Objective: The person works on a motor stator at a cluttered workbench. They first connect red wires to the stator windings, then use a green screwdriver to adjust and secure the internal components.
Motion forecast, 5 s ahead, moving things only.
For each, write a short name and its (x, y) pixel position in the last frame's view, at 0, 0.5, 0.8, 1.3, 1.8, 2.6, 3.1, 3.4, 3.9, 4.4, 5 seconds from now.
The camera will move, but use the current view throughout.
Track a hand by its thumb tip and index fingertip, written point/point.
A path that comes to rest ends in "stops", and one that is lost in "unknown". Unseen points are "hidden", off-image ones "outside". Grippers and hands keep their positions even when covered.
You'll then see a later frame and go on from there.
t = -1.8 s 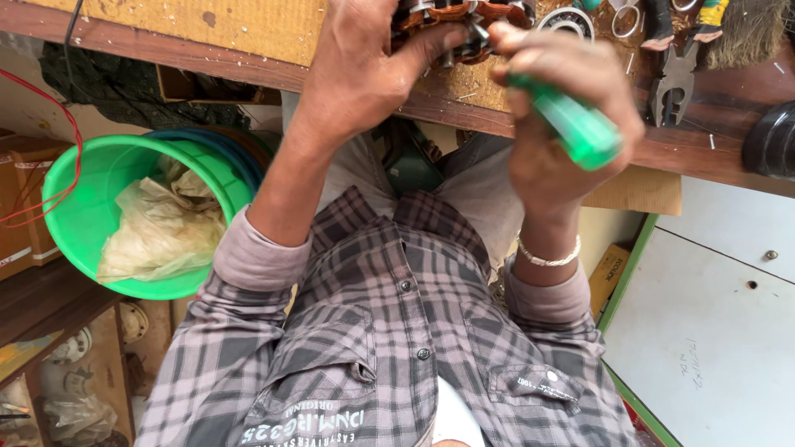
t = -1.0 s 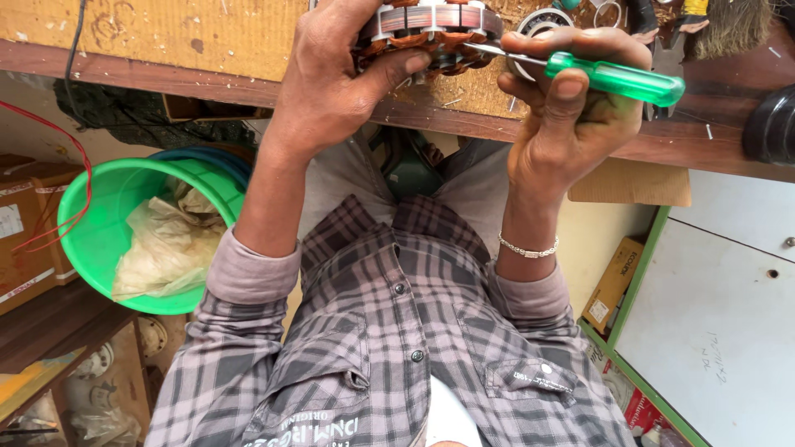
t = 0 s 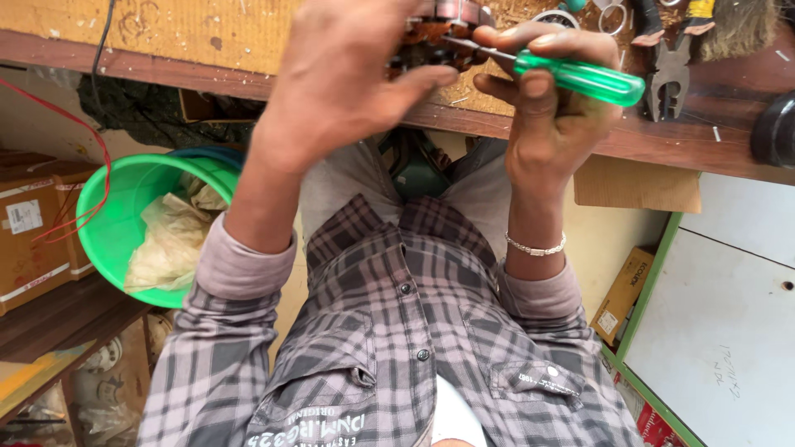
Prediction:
round motor stator with copper windings: (432, 30) (422, 26) (422, 29) (417, 33) (433, 35) (434, 37) (442, 51) (446, 59) (447, 65) (446, 61) (436, 57)
green-handled screwdriver: (549, 70) (576, 59) (559, 67) (533, 92) (578, 105) (565, 84) (558, 88) (610, 130) (584, 98) (543, 128) (539, 131)
left hand: (432, 70)/(420, 13) (428, 45)/(408, 8) (433, 54)/(411, 10) (430, 53)/outside (443, 55)/(424, 8) (442, 59)/outside (453, 73)/(436, 18) (458, 85)/(448, 27) (463, 92)/(454, 36) (464, 84)/(452, 36) (456, 72)/(443, 16)
right hand: (542, 82)/(551, 42) (570, 73)/(574, 30) (545, 81)/(554, 35) (498, 93)/(509, 65) (562, 109)/(575, 73) (542, 96)/(561, 49) (526, 91)/(544, 55) (581, 131)/(608, 90) (550, 105)/(575, 70) (510, 127)/(528, 87) (516, 137)/(534, 96)

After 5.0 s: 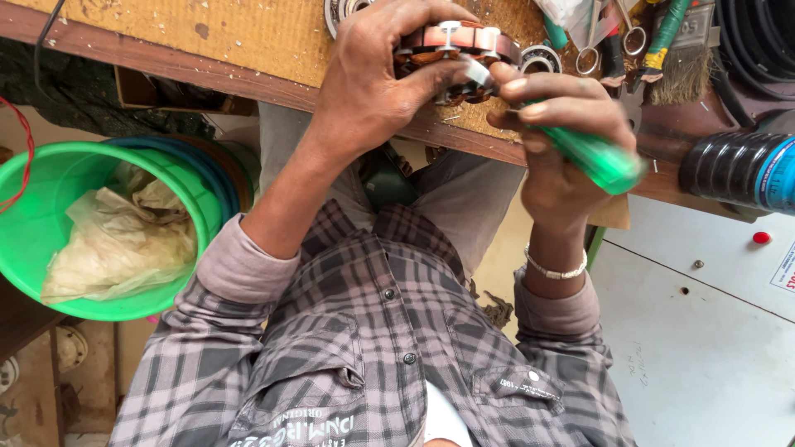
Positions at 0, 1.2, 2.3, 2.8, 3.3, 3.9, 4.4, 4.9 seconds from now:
round motor stator with copper windings: (455, 55) (477, 48) (475, 45) (466, 44) (457, 38) (455, 37) (427, 36) (422, 33)
green-handled screwdriver: (559, 132) (616, 109) (611, 111) (565, 140) (581, 113) (576, 110) (561, 110) (557, 112)
left hand: (472, 72)/(467, 16) (446, 72)/(452, 11) (459, 67)/(473, 13) (452, 63)/(463, 6) (444, 60)/(439, 12) (441, 50)/(441, 4) (407, 34)/outside (395, 44)/outside
right hand: (541, 136)/(552, 99) (608, 126)/(608, 82) (600, 124)/(607, 88) (550, 125)/(554, 107) (576, 121)/(581, 94) (565, 112)/(566, 87) (565, 119)/(561, 96) (555, 118)/(554, 95)

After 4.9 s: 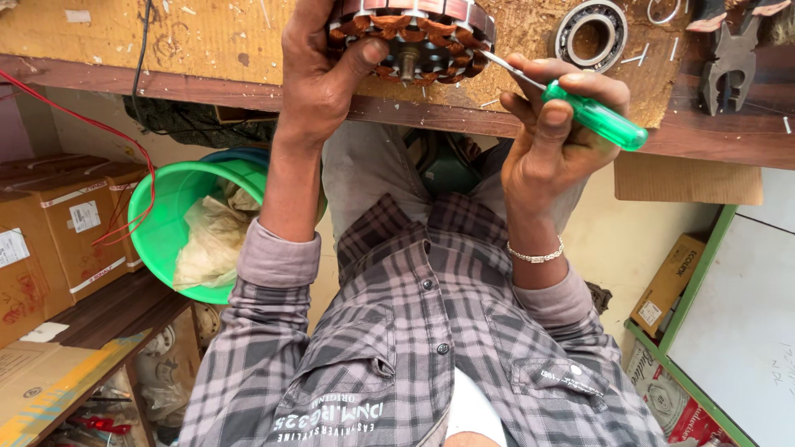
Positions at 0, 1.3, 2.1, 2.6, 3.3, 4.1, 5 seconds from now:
round motor stator with copper windings: (411, 35) (434, 39) (436, 39) (437, 49) (431, 48) (414, 41) (414, 48)
green-handled screwdriver: (568, 102) (560, 84) (583, 113) (575, 102) (518, 140) (561, 113) (535, 127)
left hand: (384, 50)/outside (440, 46)/(440, 10) (427, 54)/(402, 4) (419, 92)/(406, 23) (435, 80)/(423, 34) (425, 75)/(407, 35) (429, 76)/(417, 22)
right hand: (560, 111)/(569, 82) (535, 82)/(549, 53) (573, 124)/(594, 83) (555, 112)/(575, 66) (477, 123)/(501, 91) (540, 125)/(560, 73) (503, 128)/(516, 94)

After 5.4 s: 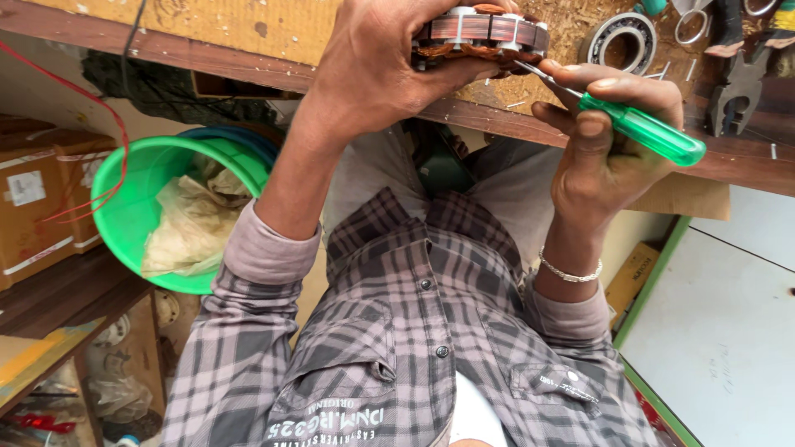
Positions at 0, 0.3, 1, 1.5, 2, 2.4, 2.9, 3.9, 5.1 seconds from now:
round motor stator with copper windings: (477, 40) (478, 50) (488, 29) (471, 39) (482, 32) (491, 35) (460, 30) (450, 37) (440, 34)
green-handled screwdriver: (609, 113) (585, 147) (667, 117) (625, 113) (535, 155) (602, 121) (619, 94) (595, 107) (559, 95)
left hand: (488, 69)/(493, 9) (489, 75)/(496, 23) (478, 61)/(473, 2) (458, 74)/(450, 11) (470, 58)/outside (478, 63)/(476, 2) (447, 57)/outside (457, 61)/(437, 5) (439, 61)/(424, 25)
right hand: (595, 122)/(607, 87) (573, 144)/(593, 111) (653, 128)/(683, 99) (591, 111)/(644, 85) (502, 112)/(531, 105) (544, 98)/(570, 94) (598, 97)/(625, 69) (572, 106)/(594, 73) (516, 87)/(561, 69)

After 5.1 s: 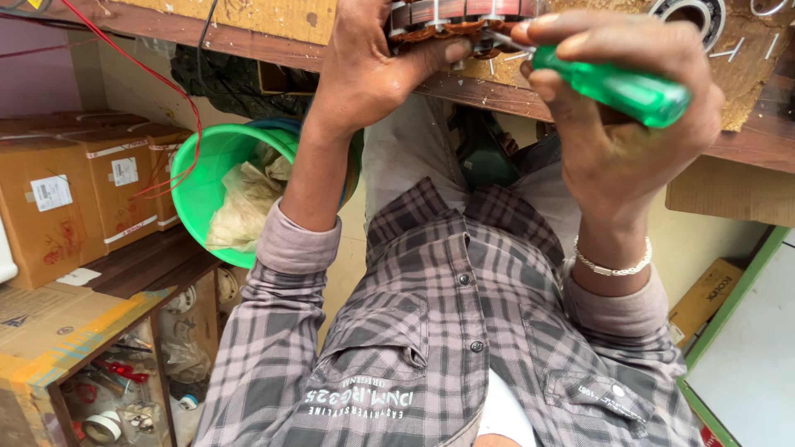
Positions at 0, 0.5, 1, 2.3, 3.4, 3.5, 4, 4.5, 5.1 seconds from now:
round motor stator with copper windings: (465, 20) (461, 21) hidden (490, 17) (483, 26) (486, 30) (491, 23) (486, 26) (472, 19)
green-handled screwdriver: (578, 72) (571, 47) (627, 67) (583, 82) (633, 89) (626, 87) (566, 106) (615, 110) (558, 125)
right hand: (531, 64)/(581, 44) (539, 68)/(552, 17) (587, 56)/(664, 10) (552, 78)/(584, 32) (603, 98)/(641, 39) (593, 98)/(632, 39) (527, 96)/(557, 44) (591, 113)/(616, 51) (554, 114)/(575, 64)

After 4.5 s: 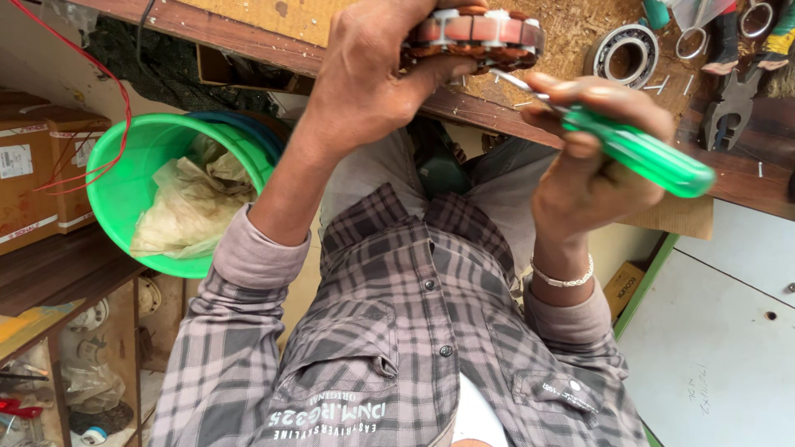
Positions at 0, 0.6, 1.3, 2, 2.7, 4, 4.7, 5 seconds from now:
round motor stator with copper windings: (472, 38) (459, 29) (452, 35) (470, 25) (495, 34) (480, 30) (467, 39) (448, 43)
green-handled screwdriver: (599, 130) (546, 141) (590, 99) (643, 98) (621, 87) (634, 97) (637, 106) (638, 96)
left hand: (462, 70)/(458, 6) (449, 53)/(432, 7) (438, 41)/(425, 9) (455, 33)/outside (469, 60)/outside (462, 52)/(451, 13) (441, 35)/(429, 21) (398, 53)/outside
right hand: (581, 132)/(598, 75) (547, 130)/(561, 84) (560, 88)/(573, 43) (636, 111)/(633, 64) (591, 81)/(602, 50) (620, 101)/(626, 67) (616, 115)/(625, 66) (658, 129)/(628, 93)

